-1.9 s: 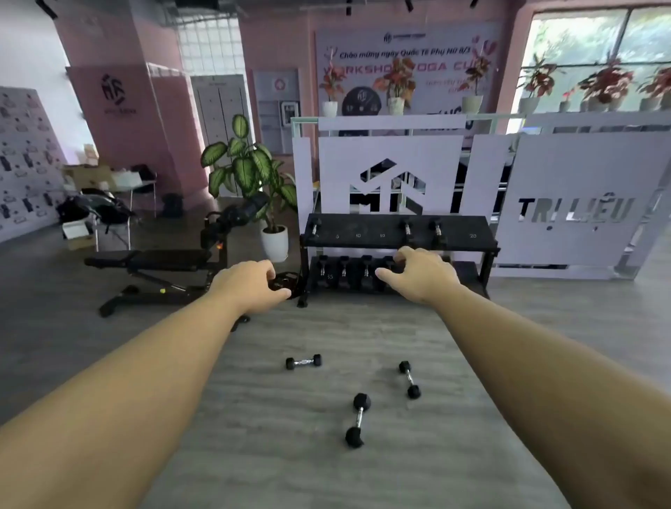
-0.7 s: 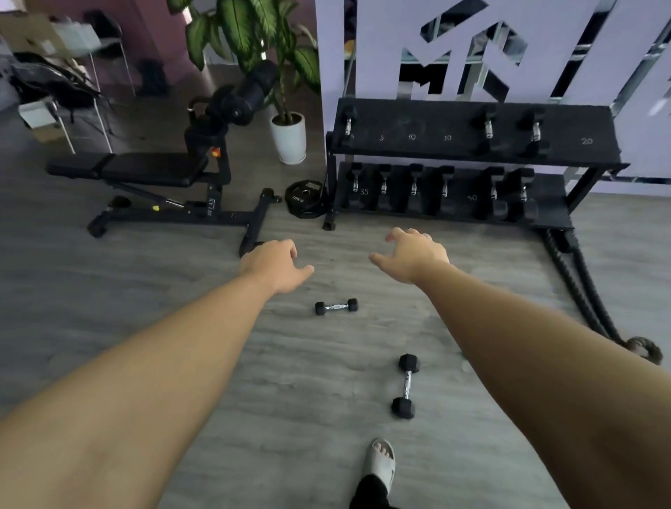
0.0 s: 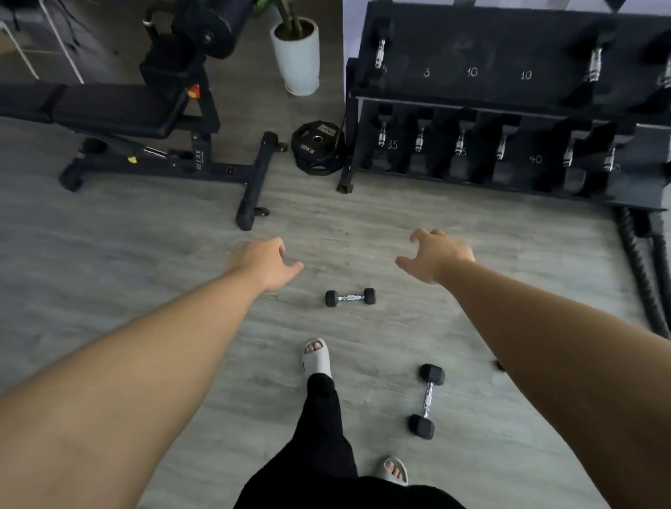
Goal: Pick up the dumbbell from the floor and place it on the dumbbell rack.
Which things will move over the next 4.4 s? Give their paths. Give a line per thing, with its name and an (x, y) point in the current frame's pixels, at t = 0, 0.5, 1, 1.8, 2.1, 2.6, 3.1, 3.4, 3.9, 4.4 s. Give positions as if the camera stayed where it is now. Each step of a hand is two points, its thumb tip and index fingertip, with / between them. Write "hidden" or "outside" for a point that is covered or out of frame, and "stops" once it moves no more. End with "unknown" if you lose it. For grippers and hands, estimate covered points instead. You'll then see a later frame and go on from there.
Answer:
small black hex dumbbell: (350, 298) (350, 298) (350, 298) (350, 271) (363, 210) (419, 76) (434, 28) (433, 25) (429, 60) (428, 61)
left hand: (306, 257)/(285, 252) (309, 239)/(295, 242) (332, 274)/(322, 279) (339, 261)/(328, 257) (351, 198)/(340, 192) (409, 49)/(402, 30) outside outside (431, 26)/(441, 14) (426, 29)/(435, 22)
right hand: (396, 255)/(412, 236) (357, 236)/(369, 228) (360, 272)/(368, 272) (365, 266)/(372, 267) (381, 213)/(387, 213) (436, 85)/(449, 91) (441, 43)/(449, 56) (435, 38)/(442, 52) (430, 65)/(437, 76) (436, 52)/(442, 54)

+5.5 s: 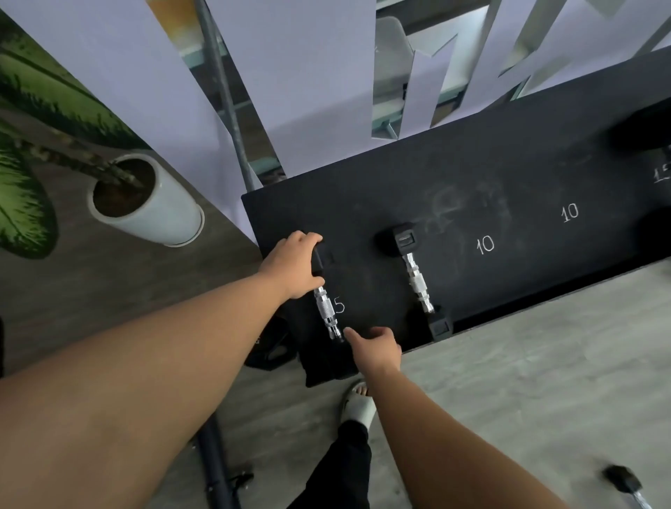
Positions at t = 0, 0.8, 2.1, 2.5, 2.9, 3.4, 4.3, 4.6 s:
medium black hex dumbbell: (326, 309) (338, 297) (600, 207) (601, 212) (599, 213) (595, 215) (600, 220) (600, 220)
left hand: (322, 281)/(318, 238) (321, 274)/(313, 225) (589, 179)/(597, 133) (581, 186)/(588, 144) (573, 188)/(582, 145) (568, 191)/(577, 146) (627, 273)/(616, 252) outside/(662, 431)
right hand: (348, 328)/(371, 332) (355, 325)/(382, 327) (603, 242)/(630, 253) (599, 243)/(633, 255) (596, 245)/(633, 256) (590, 247)/(629, 256) outside outside

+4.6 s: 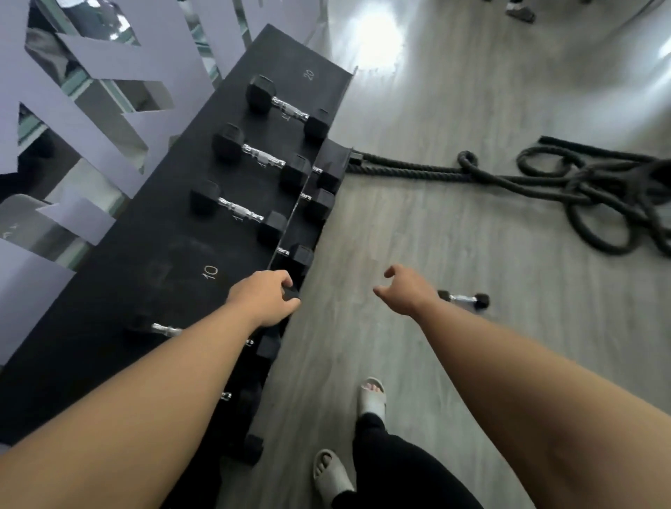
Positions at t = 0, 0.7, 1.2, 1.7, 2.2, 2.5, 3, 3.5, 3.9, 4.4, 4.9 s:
medium black hex dumbbell: hidden (533, 383) (533, 383) (533, 383) (529, 382) (528, 382) (514, 321) (512, 246) (357, 265) (223, 267) (204, 267)
left hand: (301, 299)/(292, 287) (506, 340)/(482, 324) (592, 344)/(564, 332) (549, 351)/(530, 347) (523, 372)/(496, 360) (516, 377)/(499, 363) (506, 314)/(483, 296) (509, 231)/(461, 206) (340, 255)/(282, 228) (199, 254)/(157, 232) (174, 253)/(147, 240)
right hand: (374, 287)/(385, 275) (631, 373)/(629, 365) outside (609, 373)/(614, 376) (541, 383)/(551, 383) (543, 384)/(550, 385) (533, 324)/(536, 323) (525, 254)/(519, 253) (379, 272)/(384, 268) (248, 269)/(274, 272) (232, 266)/(259, 265)

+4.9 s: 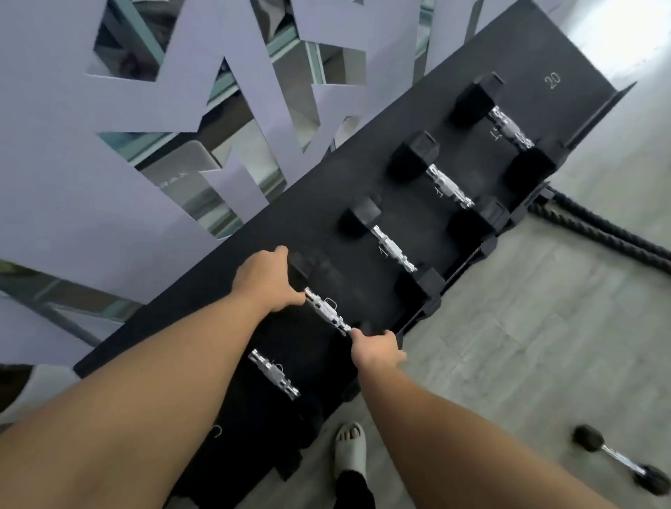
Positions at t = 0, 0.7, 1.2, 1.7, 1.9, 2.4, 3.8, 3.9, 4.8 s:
small black hex dumbbell: (623, 460) (623, 460) (623, 460) (623, 460) (623, 460) (623, 460) (626, 461) (628, 463) outside
left hand: (304, 291)/(284, 261) (299, 290)/(292, 255) (345, 326)/(342, 312) (560, 410)/(538, 380) outside outside (607, 451)/(591, 433) (607, 452)/(594, 434) outside
right hand: (358, 327)/(387, 332) (371, 331)/(386, 325) (456, 345)/(464, 329) outside outside outside (647, 472)/(656, 477) (651, 475)/(660, 481) outside

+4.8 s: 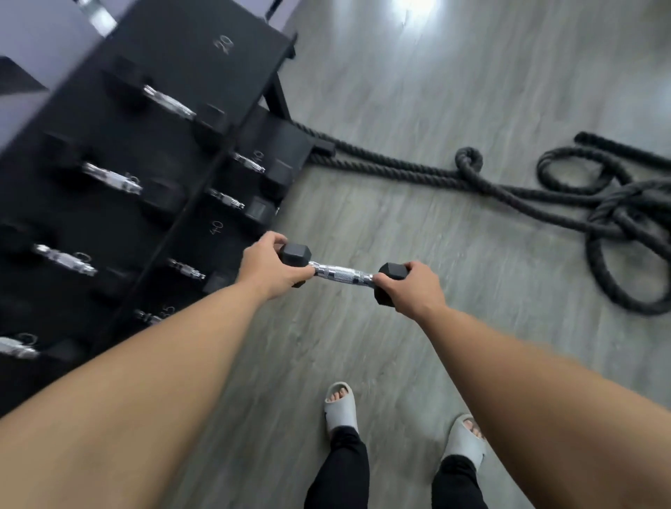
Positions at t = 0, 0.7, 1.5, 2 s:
small black hex dumbbell: (342, 274) (52, 490) outside outside
left hand: (311, 271)/(287, 248) outside outside outside
right hand: (373, 278)/(390, 280) (113, 476)/(177, 439) outside outside

